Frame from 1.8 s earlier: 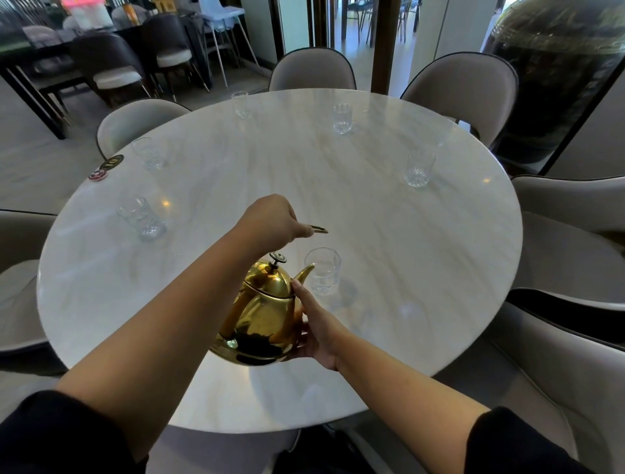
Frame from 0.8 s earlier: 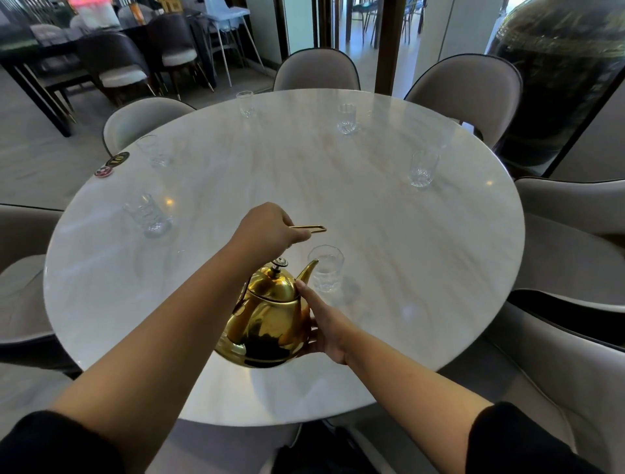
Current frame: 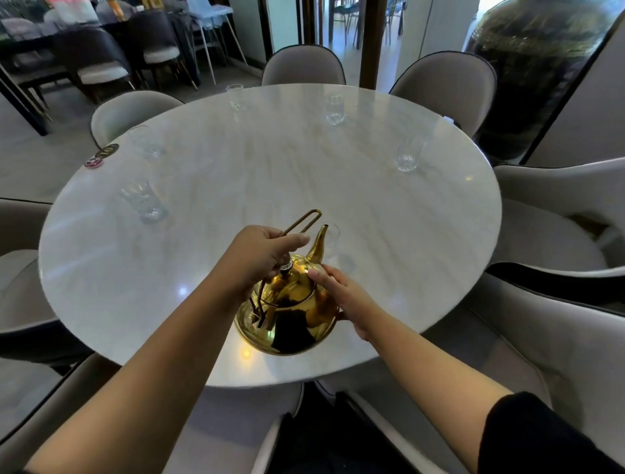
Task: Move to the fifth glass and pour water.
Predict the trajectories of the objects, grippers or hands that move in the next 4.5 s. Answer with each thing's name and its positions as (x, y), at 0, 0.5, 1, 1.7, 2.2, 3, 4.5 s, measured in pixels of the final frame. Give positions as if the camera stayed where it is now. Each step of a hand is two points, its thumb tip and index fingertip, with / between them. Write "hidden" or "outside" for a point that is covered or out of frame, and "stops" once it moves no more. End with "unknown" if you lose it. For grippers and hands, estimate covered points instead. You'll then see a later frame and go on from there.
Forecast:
gold metal kettle: (287, 306) (397, 350) outside outside outside outside outside
left hand: (308, 233)/(302, 249) (458, 280)/(438, 296) outside outside outside outside outside
right hand: (307, 271)/(310, 266) (427, 314)/(416, 294) outside outside outside outside outside/(605, 126)

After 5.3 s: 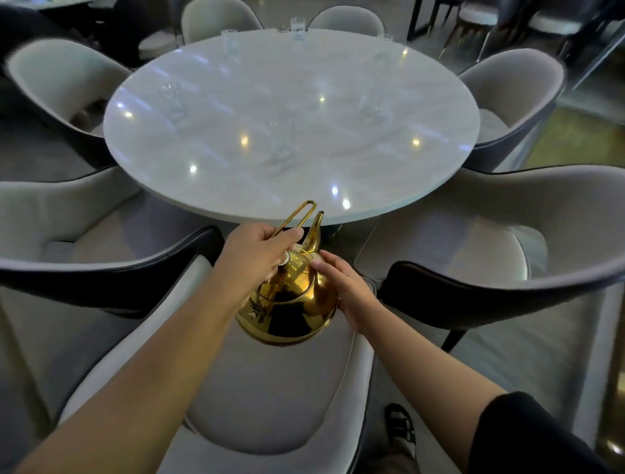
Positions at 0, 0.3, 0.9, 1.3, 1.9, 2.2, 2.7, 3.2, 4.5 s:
gold metal kettle: (288, 297) (329, 268) (362, 232) (329, 201) (296, 155) (285, 143) (280, 142) (276, 140) (276, 137)
left hand: (300, 227)/(299, 252) (337, 197)/(340, 219) (360, 164)/(360, 186) (326, 137)/(325, 158) (293, 85)/(292, 104) (286, 74)/(280, 88) (285, 73)/(274, 86) (282, 74)/(272, 85) (281, 77)/(265, 83)
right hand: (308, 264)/(317, 254) (338, 238)/(334, 232) (358, 207)/(347, 207) (328, 181)/(320, 181) (295, 136)/(288, 146) (288, 124)/(282, 140) (287, 123)/(279, 149) (284, 121)/(277, 147) (285, 119)/(284, 134)

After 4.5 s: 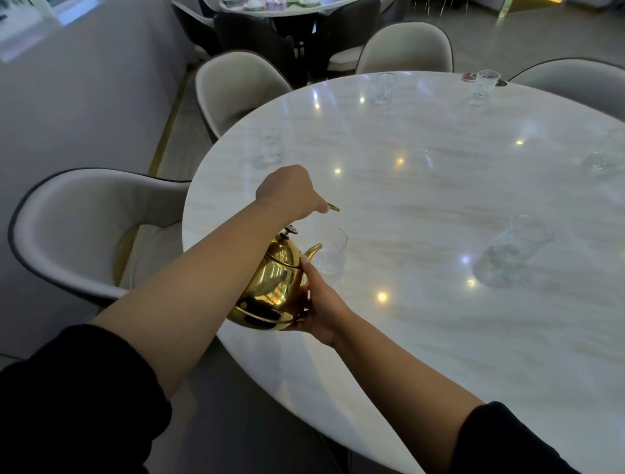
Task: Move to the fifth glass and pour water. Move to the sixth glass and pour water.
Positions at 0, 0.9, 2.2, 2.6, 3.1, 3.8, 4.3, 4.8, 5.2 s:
gold metal kettle: (270, 284) (268, 282) (266, 299) (266, 332) outside outside hidden hidden hidden
left hand: (327, 202)/(308, 198) (325, 201)/(303, 198) (307, 212)/(292, 218) (285, 258)/(278, 267) (377, 437)/outside unknown
right hand: (303, 260)/(288, 282) (304, 257)/(286, 281) (300, 270)/(296, 283) (292, 300)/(306, 284) (365, 443)/(379, 384) outside unknown

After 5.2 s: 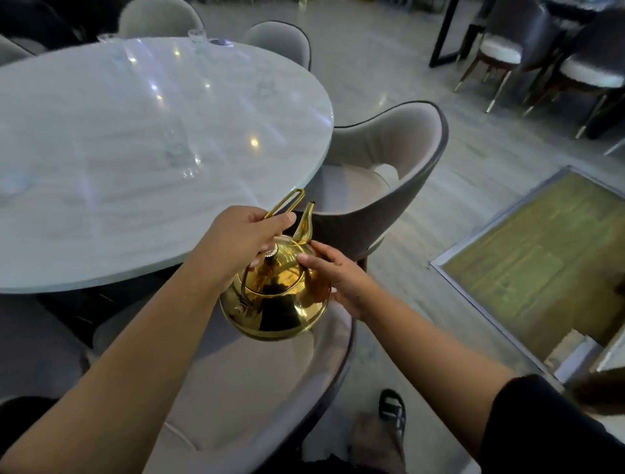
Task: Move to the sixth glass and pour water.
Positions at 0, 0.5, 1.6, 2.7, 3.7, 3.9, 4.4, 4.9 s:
gold metal kettle: (275, 290) (356, 241) (267, 161) (181, 128) (171, 133) stops
left hand: (295, 210)/(274, 241) (358, 168)/(356, 195) (248, 97)/(252, 115) (158, 64)/(156, 72) (153, 67)/(147, 76) stops
right hand: (299, 260)/(307, 245) (353, 215)/(341, 205) (257, 144)/(249, 151) (179, 112)/(181, 132) (169, 114)/(177, 140) (168, 114)/(177, 139) (166, 112)/(174, 145) (164, 108)/(172, 144)

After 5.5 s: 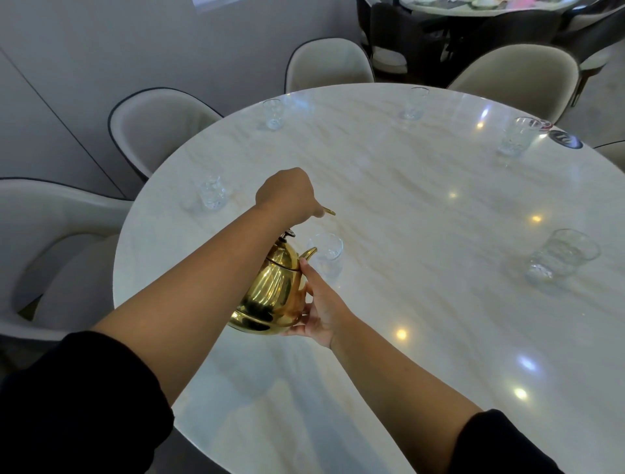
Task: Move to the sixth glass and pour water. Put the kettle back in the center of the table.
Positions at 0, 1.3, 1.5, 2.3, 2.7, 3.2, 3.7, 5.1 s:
gold metal kettle: (269, 289) (271, 288) (272, 293) (266, 365) outside outside hidden outside
left hand: (324, 208)/(309, 204) (328, 206)/(312, 200) (322, 209)/(311, 211) (290, 297)/(289, 302) outside outside unknown
right hand: (294, 261)/(292, 285) (297, 260)/(296, 283) (298, 265)/(298, 283) (295, 326)/(310, 305) (328, 473)/(344, 420) outside unknown

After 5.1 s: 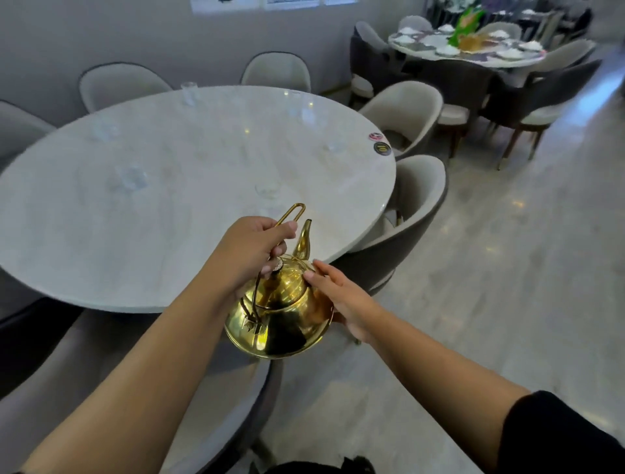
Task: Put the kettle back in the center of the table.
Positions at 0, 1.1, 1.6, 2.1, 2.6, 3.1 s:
gold metal kettle: (280, 308) (240, 183) (227, 131) (219, 127) (214, 131) (214, 134)
left hand: (295, 220)/(297, 238) (232, 109)/(236, 121) (218, 68)/(223, 79) (214, 83)/(216, 91) (209, 90)/(211, 96) (208, 94)/(211, 101)
right hand: (303, 271)/(312, 262) (244, 159)/(241, 162) (229, 112)/(226, 121) (223, 115)/(223, 119) (218, 121)/(219, 124) (219, 123)/(221, 126)

